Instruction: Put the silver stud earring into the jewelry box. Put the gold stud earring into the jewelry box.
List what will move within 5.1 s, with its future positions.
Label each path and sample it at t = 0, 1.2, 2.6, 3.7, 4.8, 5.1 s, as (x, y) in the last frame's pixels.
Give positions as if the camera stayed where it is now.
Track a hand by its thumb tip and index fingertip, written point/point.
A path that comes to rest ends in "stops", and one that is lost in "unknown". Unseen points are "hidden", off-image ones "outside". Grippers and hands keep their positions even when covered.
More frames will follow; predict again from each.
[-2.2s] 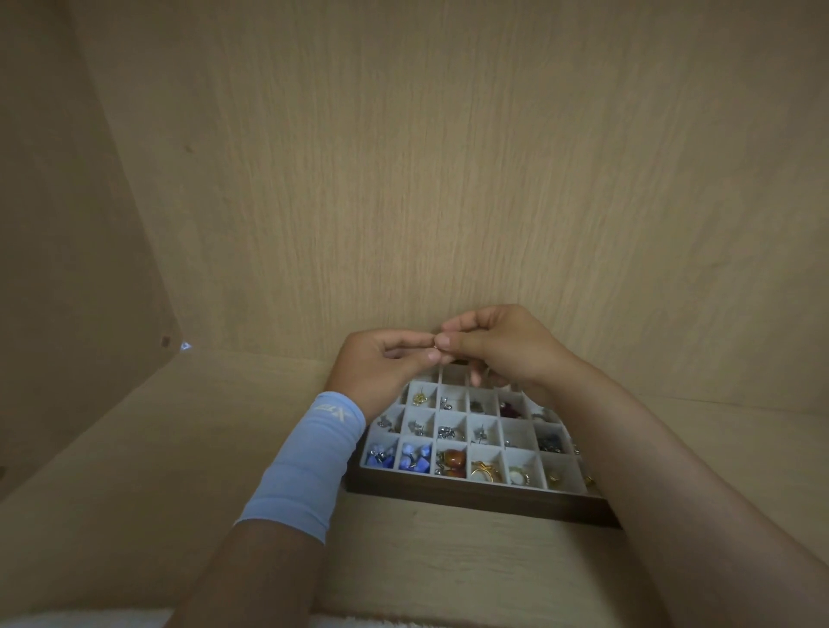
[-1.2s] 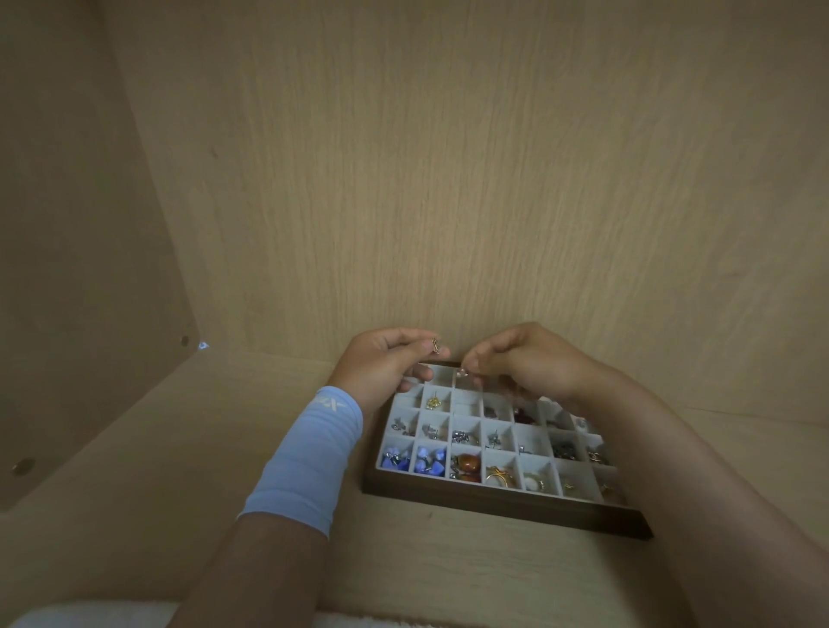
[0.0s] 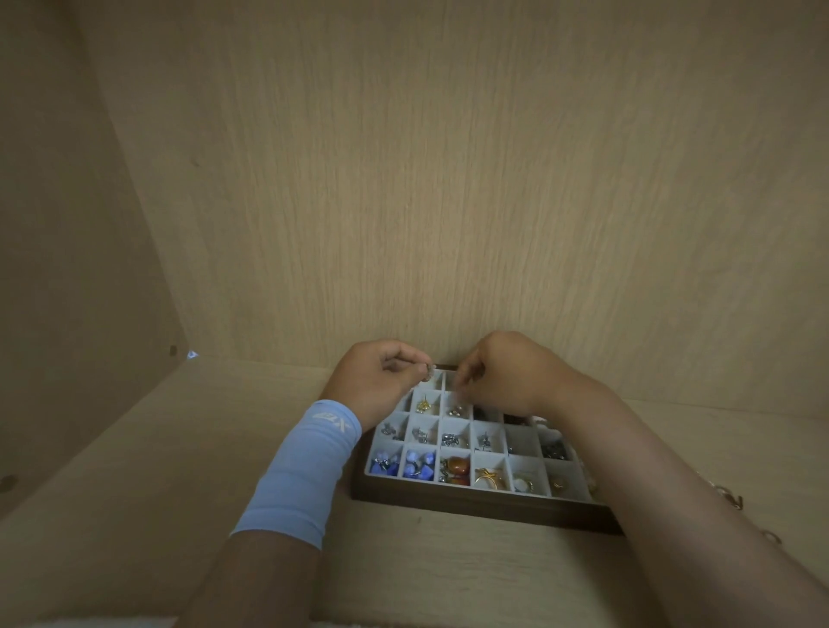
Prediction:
small gold stud earring: (429, 373) (448, 366) (677, 429) (450, 382) (429, 402) hidden
left hand: (427, 368)/(433, 366) (472, 369)/(484, 369) (691, 444)/(687, 424) (407, 394)/(425, 382) (415, 396)/(430, 408) (417, 395)/(432, 403)
right hand: (454, 389)/(452, 390) (533, 369)/(525, 372) (678, 421)/(671, 432) (456, 370)/(453, 379) (437, 396)/(429, 406) (447, 378)/(433, 379)

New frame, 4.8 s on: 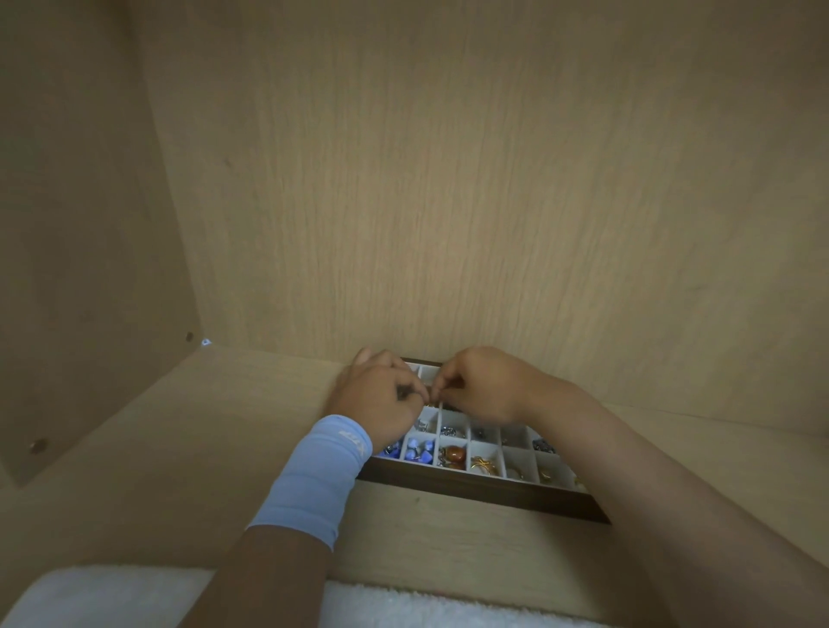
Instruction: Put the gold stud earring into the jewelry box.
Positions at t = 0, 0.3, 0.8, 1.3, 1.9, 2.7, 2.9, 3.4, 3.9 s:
silver stud earring: hidden hidden hidden hidden (640, 461) (621, 395) (619, 393) (570, 370) (449, 346)
left hand: (418, 389)/(431, 400) (420, 388)/(433, 397) (422, 388)/(431, 392) (572, 414)/(583, 417) (638, 456)/(641, 454) (618, 400)/(617, 397) (614, 390)/(618, 393) (565, 375)/(573, 367) (441, 348)/(442, 337)
right hand: (438, 390)/(430, 399) (448, 374)/(435, 375) (433, 374)/(439, 381) (650, 427)/(637, 422) (645, 463)/(642, 464) (628, 400)/(622, 389) (623, 398)/(621, 389) (570, 370)/(573, 376) (451, 343)/(448, 347)

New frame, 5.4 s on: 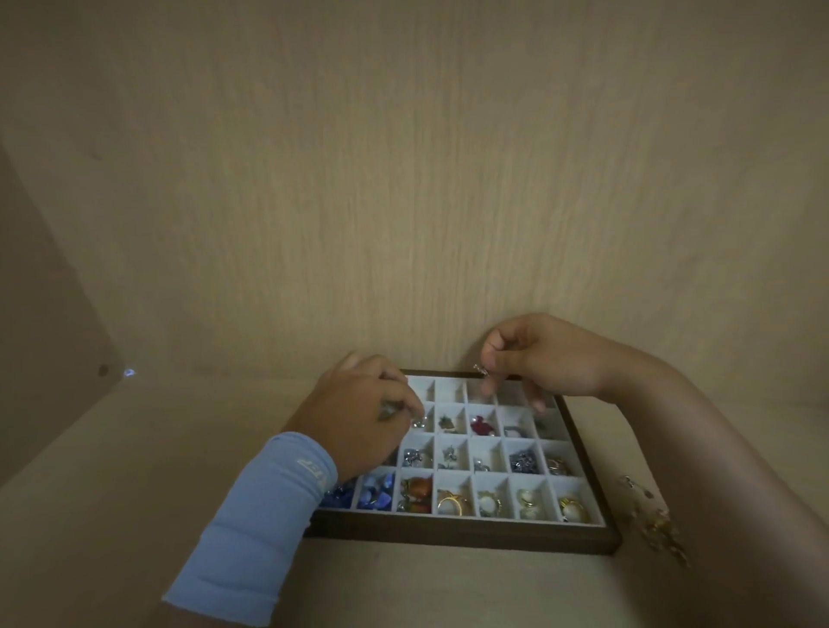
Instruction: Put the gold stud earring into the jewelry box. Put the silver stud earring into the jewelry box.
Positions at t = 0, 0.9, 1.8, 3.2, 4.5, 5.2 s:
left hand: (410, 404)/(429, 412) (469, 388)/(488, 382) (564, 412)/(582, 413) (625, 393)/(624, 384) (606, 420)/(611, 414) (626, 446)/(645, 432)
right hand: (488, 360)/(486, 368) (506, 397)/(505, 398) (659, 431)/(640, 426) (628, 409)/(616, 400) (652, 443)/(639, 441) (648, 452)/(635, 444)

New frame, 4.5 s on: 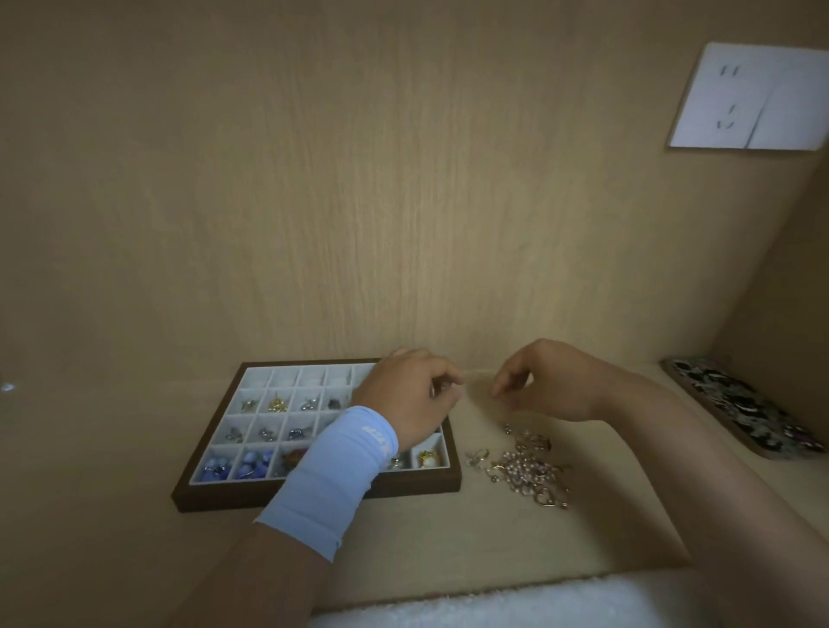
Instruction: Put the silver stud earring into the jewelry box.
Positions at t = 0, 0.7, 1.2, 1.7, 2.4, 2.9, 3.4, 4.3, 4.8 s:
small metal stud earring: hidden (483, 404) (465, 371) (388, 331) hidden hidden hidden hidden hidden
tiny stud earring: hidden hidden hidden hidden hidden hidden hidden (493, 397) (462, 366)
left hand: (459, 383)/(466, 380) (473, 403)/(486, 389) (463, 375)/(467, 367) (383, 327)/(393, 329) (390, 382)/(397, 373) (376, 371)/(388, 366) (471, 399)/(482, 396) (491, 403)/(499, 385) (459, 373)/(458, 362)
right hand: (500, 401)/(491, 400) (491, 406)/(481, 401) (469, 377)/(471, 365) (390, 326)/(390, 330) (400, 358)/(398, 366) (395, 367)/(393, 373) (503, 398)/(486, 398) (494, 387)/(494, 401) (464, 357)/(463, 364)

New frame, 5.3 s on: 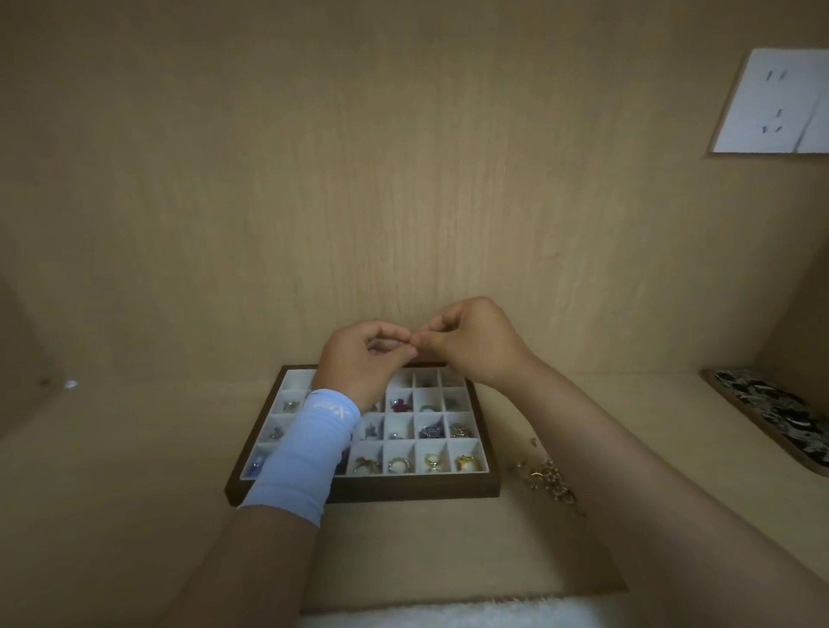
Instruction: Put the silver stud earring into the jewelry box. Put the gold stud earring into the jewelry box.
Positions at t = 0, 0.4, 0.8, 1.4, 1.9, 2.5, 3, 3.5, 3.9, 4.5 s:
silver stud earring: hidden hidden hidden hidden hidden (491, 371) (397, 328) (344, 328) (345, 340) hidden
left hand: (416, 347)/(414, 338) (389, 380)/(391, 361) (396, 376)/(396, 360) (546, 440)/(555, 432) (541, 437)/(551, 426) (491, 370)/(493, 378) (391, 323)/(402, 333) (338, 323)/(346, 331) (324, 335)/(329, 346) (349, 375)/(359, 371)
right hand: (413, 336)/(417, 343) (393, 367)/(394, 373) (409, 359)/(404, 367) (574, 445)/(564, 437) (565, 435)/(550, 424) (495, 375)/(490, 361) (399, 331)/(398, 325) (346, 325)/(346, 326) (349, 329)/(348, 334) (367, 373)/(368, 378)

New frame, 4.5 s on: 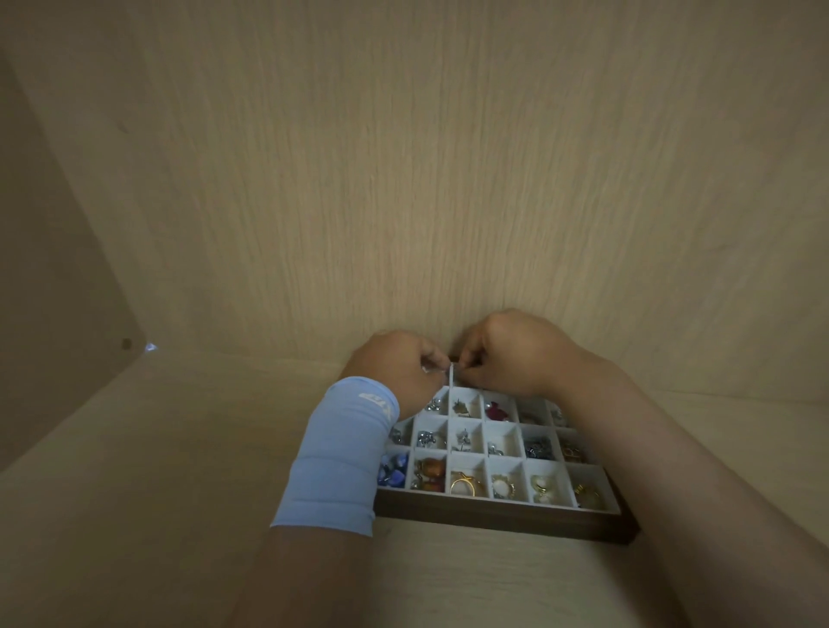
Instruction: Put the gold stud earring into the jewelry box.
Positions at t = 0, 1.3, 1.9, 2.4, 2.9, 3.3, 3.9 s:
left hand: (441, 370)/(451, 366) (426, 348)/(442, 347) (422, 346)/(438, 348) (446, 353)/(455, 350) (444, 370)/(457, 370) (449, 367)/(462, 370) (623, 445)/(627, 447)
right hand: (461, 369)/(459, 375) (465, 370)/(481, 374) (486, 375)/(466, 359) (457, 347)/(467, 355) (466, 376)/(487, 382) (467, 371)/(475, 380) (654, 454)/(642, 456)

